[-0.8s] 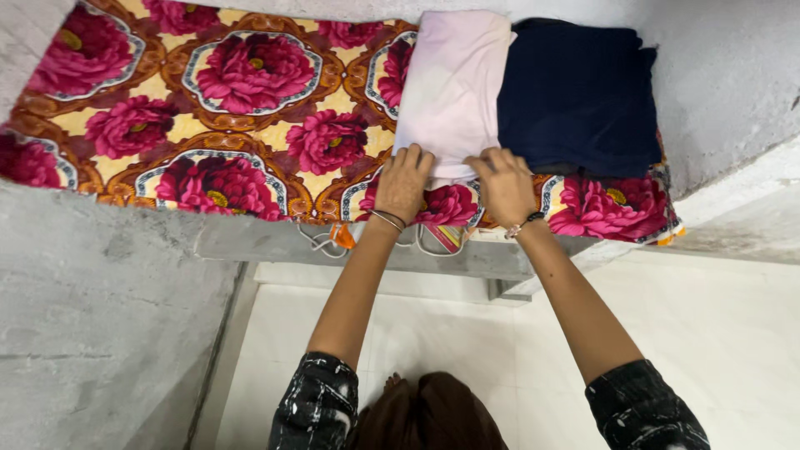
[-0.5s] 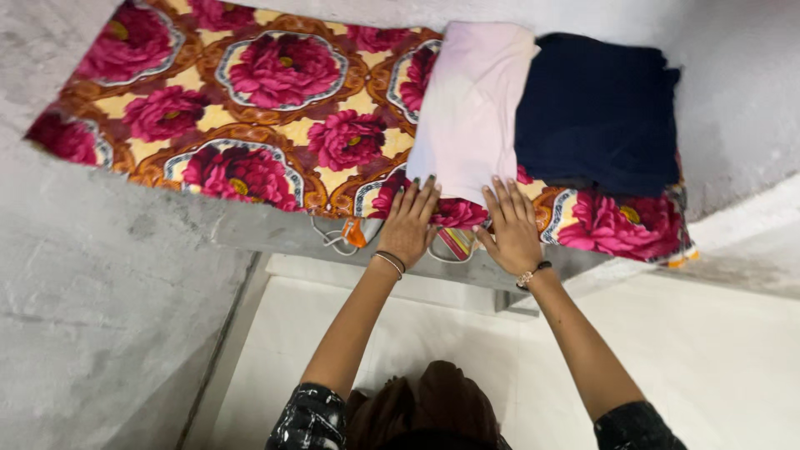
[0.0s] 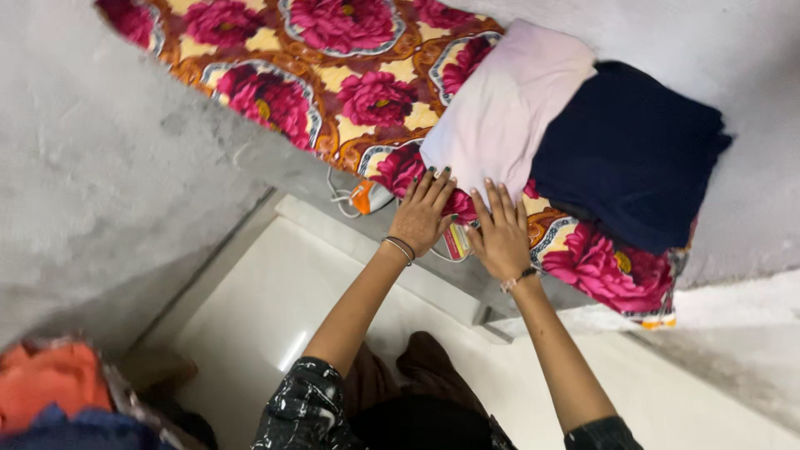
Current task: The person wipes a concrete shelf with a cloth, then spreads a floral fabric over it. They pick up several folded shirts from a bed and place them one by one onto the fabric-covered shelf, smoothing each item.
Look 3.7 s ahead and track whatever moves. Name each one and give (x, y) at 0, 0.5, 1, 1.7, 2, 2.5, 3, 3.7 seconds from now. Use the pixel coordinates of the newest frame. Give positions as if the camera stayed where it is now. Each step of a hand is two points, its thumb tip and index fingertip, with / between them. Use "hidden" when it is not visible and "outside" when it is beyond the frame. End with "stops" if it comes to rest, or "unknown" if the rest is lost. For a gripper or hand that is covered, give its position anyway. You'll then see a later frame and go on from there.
left hand: (454, 218)/(454, 177) (372, 298)/(351, 264) (229, 437)/(185, 423) outside outside outside outside outside
right hand: (467, 227)/(476, 189) (382, 287)/(370, 257) (231, 430)/(193, 417) outside outside outside outside outside

